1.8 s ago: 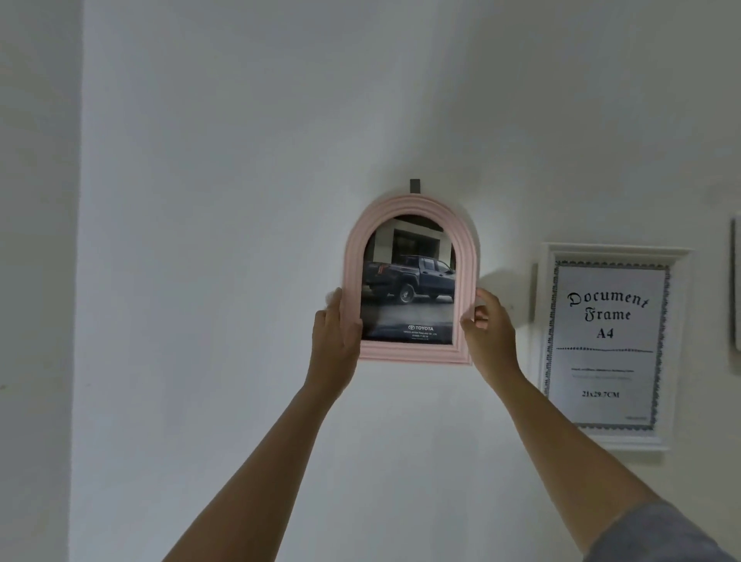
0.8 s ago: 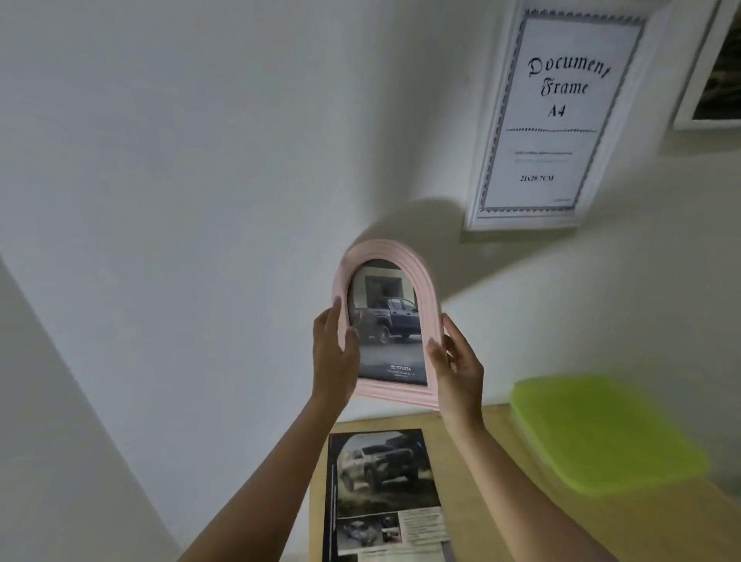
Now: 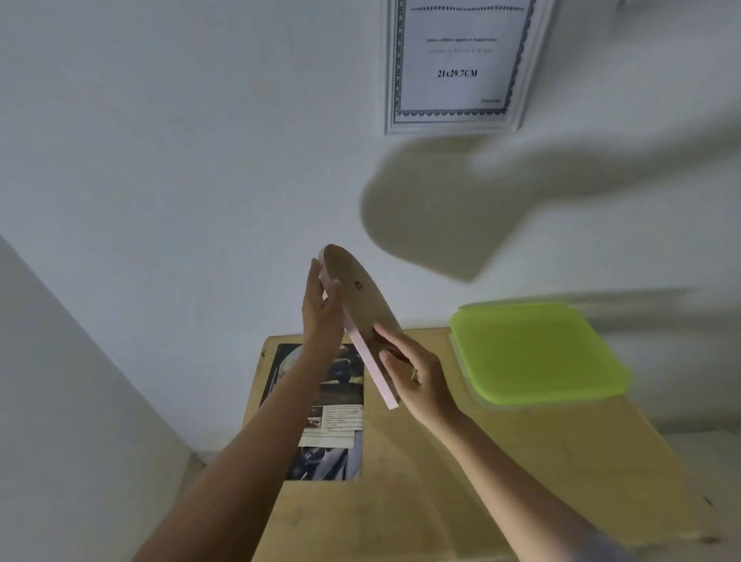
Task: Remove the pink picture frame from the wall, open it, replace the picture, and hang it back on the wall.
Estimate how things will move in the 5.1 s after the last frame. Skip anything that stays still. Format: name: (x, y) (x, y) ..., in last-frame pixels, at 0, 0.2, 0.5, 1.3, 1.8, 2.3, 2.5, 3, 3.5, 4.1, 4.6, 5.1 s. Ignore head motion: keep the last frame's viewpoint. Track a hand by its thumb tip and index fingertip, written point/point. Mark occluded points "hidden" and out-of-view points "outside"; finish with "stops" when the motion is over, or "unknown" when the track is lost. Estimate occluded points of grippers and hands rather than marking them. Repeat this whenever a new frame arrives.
pink arched picture frame: (359, 327) (375, 374) (403, 438) (424, 475) (422, 472) (422, 472) (422, 472) (420, 469) (422, 475) stops
brown arched backing board: (365, 311) (377, 371) (403, 438) (424, 476) (421, 472) (421, 475) (423, 476) (426, 473) (438, 475) (533, 496) (545, 501) (538, 498)
left hand: (336, 278)/(321, 259) (317, 317)/(318, 303) (340, 376)/(350, 365) (382, 450)/(365, 424) (403, 514)/(360, 451) (417, 561)/(363, 471) (418, 559)/(364, 472) (418, 554)/(363, 469) (417, 558)/(364, 470) (414, 561)/(364, 471) (411, 559)/(363, 476) outside/(363, 478)
right hand: (385, 351)/(379, 324) (423, 353)/(422, 329) (444, 425)/(444, 400) (464, 470)/(473, 442) (436, 436)/(439, 411) (405, 416)/(409, 396) (400, 411)/(412, 397) (424, 425)/(434, 394) (474, 469)/(491, 450) (572, 495)/(585, 481) (503, 505)/(511, 467) (494, 495)/(498, 464)

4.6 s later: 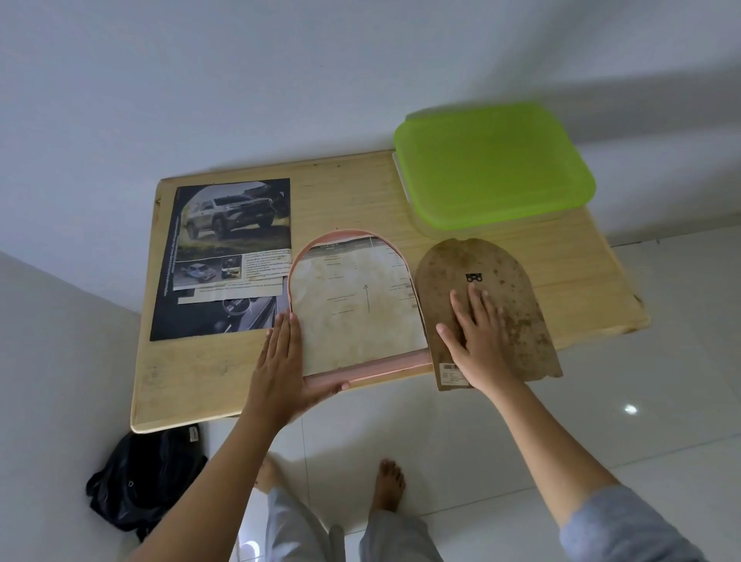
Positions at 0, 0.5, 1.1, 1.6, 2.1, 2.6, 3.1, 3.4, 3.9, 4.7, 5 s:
arched dark pickup picture with white back: (358, 307) (358, 307) (354, 313) (354, 318) (352, 315) (363, 314) (375, 284) (475, 276) (566, 301) (553, 298) (570, 287)
left hand: (346, 382)/(293, 316) (345, 386)/(293, 318) (343, 388)/(289, 314) (339, 388)/(285, 314) (341, 389)/(286, 315) (325, 368)/(289, 313) (343, 313)/(312, 281) (451, 292)/(418, 277) (565, 307)/(538, 281) (601, 304)/(561, 272) (560, 256)/(522, 231)
right hand: (442, 324)/(454, 288) (434, 317)/(441, 287) (360, 326)/(396, 292) (367, 325)/(393, 301) (369, 317)/(390, 295) (393, 319)/(405, 277) (410, 295)/(423, 246) (548, 288)/(557, 243) (648, 300)/(640, 272) (601, 296)/(593, 268) (592, 237)/(586, 213)

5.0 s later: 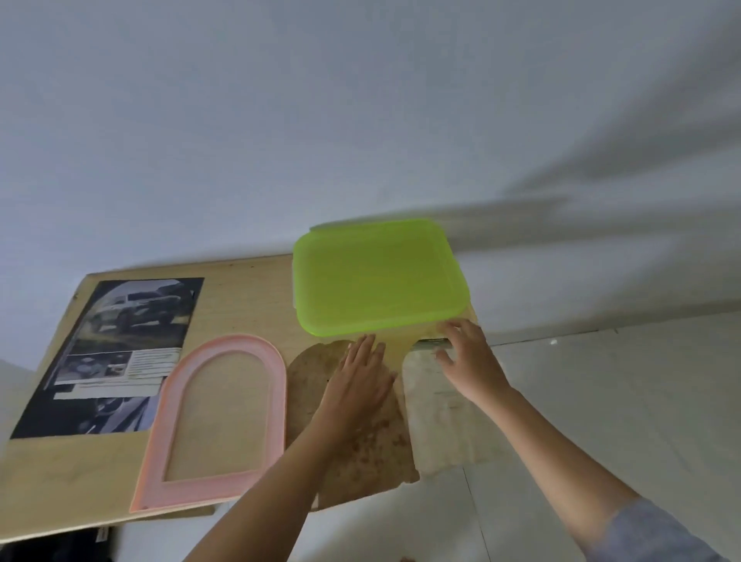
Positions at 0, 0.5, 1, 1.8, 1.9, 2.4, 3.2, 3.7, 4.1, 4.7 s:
arched silver pickup picture: (125, 330) (125, 330) (119, 330) (117, 326) (118, 325) (108, 313) (145, 320) (216, 425) (215, 429) (209, 428)
left hand: (401, 370)/(383, 340) (114, 340)/(104, 319) (48, 383)/(52, 354) (74, 381)/(62, 364) (74, 381)/(64, 363) (48, 373)/(46, 349) (67, 317)/(56, 276) (166, 421)/(156, 389) (169, 432)/(158, 400) (323, 451)/(317, 426)
right hand: (440, 350)/(441, 326) (200, 309)/(206, 288) (147, 339)/(155, 320) (152, 323)/(164, 316) (153, 323)/(161, 319) (141, 300)/(146, 295) (187, 333)/(219, 300) (250, 432)/(269, 395) (245, 433)/(269, 394) (355, 388)/(371, 357)

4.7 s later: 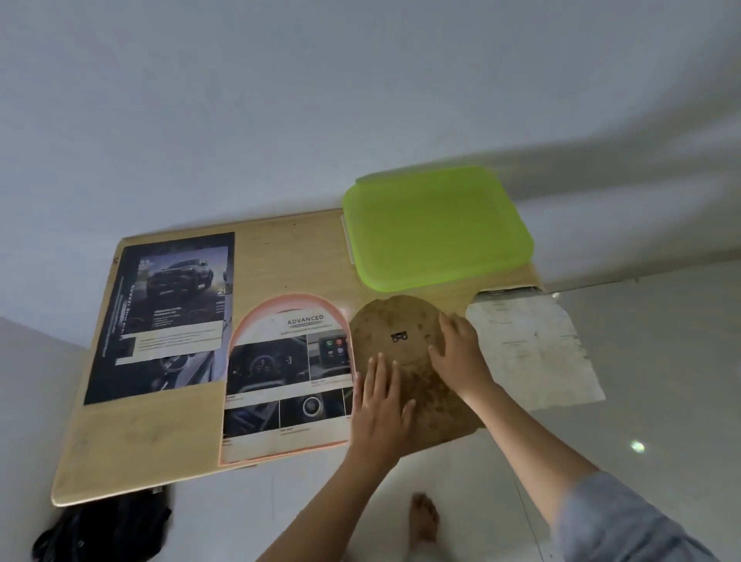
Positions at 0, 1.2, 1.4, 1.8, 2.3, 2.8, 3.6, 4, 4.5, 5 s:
brown arched backing board: (413, 373) (452, 369) (427, 380) (312, 388) (300, 392) (298, 373) stops
left hand: (409, 401)/(393, 378) (453, 392)/(408, 350) (407, 385)/(364, 349) (279, 391)/(244, 359) (276, 413)/(233, 369) (269, 395)/(230, 362) (260, 412)/(234, 370) (263, 416)/(236, 371) (281, 371)/(269, 345) (273, 375)/(252, 349)
right hand: (431, 341)/(443, 310) (495, 337)/(493, 305) (473, 344)/(471, 312) (351, 348)/(358, 330) (329, 366)/(348, 334) (320, 358)/(343, 324) (312, 419)/(344, 348) (317, 432)/(345, 352) (298, 364)/(319, 323) (301, 366)/(330, 335)

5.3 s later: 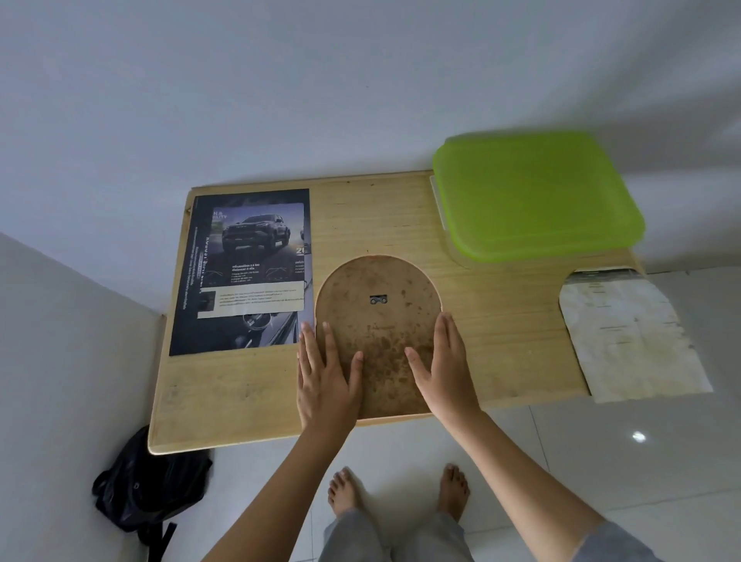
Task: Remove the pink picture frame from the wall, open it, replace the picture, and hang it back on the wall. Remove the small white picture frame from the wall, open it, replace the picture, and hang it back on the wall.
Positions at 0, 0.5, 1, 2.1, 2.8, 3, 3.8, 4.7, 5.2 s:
pink arched picture frame: (380, 340) (390, 341) (400, 227) outside hidden hidden hidden hidden hidden
brown arched backing board: (380, 340) (390, 341) (400, 256) hidden hidden hidden hidden hidden hidden
left hand: (360, 353)/(323, 321) (362, 357)/(332, 324) (418, 141)/(378, 98) outside unknown
right hand: (409, 345)/(442, 310) (445, 326)/(451, 304) (433, 249)/(449, 196) outside unknown

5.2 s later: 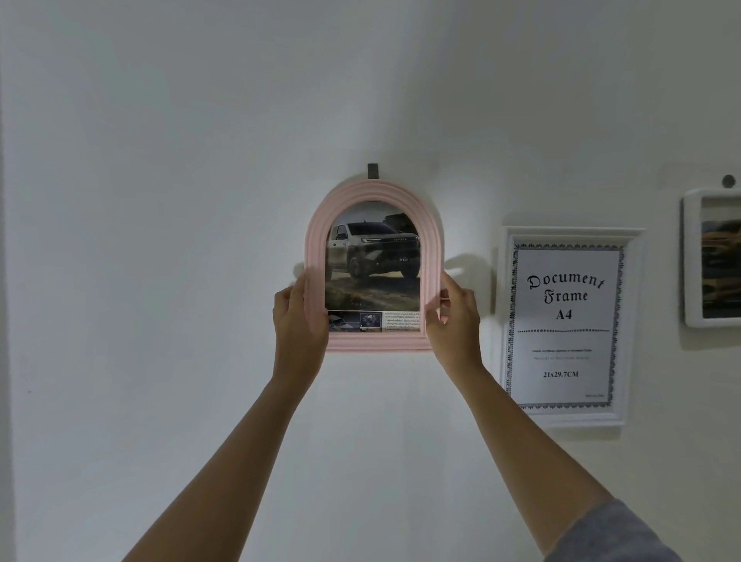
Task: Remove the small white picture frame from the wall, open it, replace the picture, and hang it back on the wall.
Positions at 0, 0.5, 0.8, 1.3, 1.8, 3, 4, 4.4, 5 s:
arched silver pickup picture: (373, 268) (366, 287) (366, 287) (366, 287) (366, 287) (366, 287) hidden hidden hidden
small white frame with yellow truck picture: (713, 257) (713, 257) (713, 257) (713, 257) (724, 249) outside outside outside outside
left hand: (322, 300)/(306, 269) (369, 257)/(351, 229) (553, 233)/(540, 201) (739, 279)/(716, 242) (729, 274)/(709, 244) outside outside outside outside
right hand: (434, 302)/(442, 267) (495, 268)/(498, 240) (655, 252)/(652, 225) outside outside outside outside outside outside

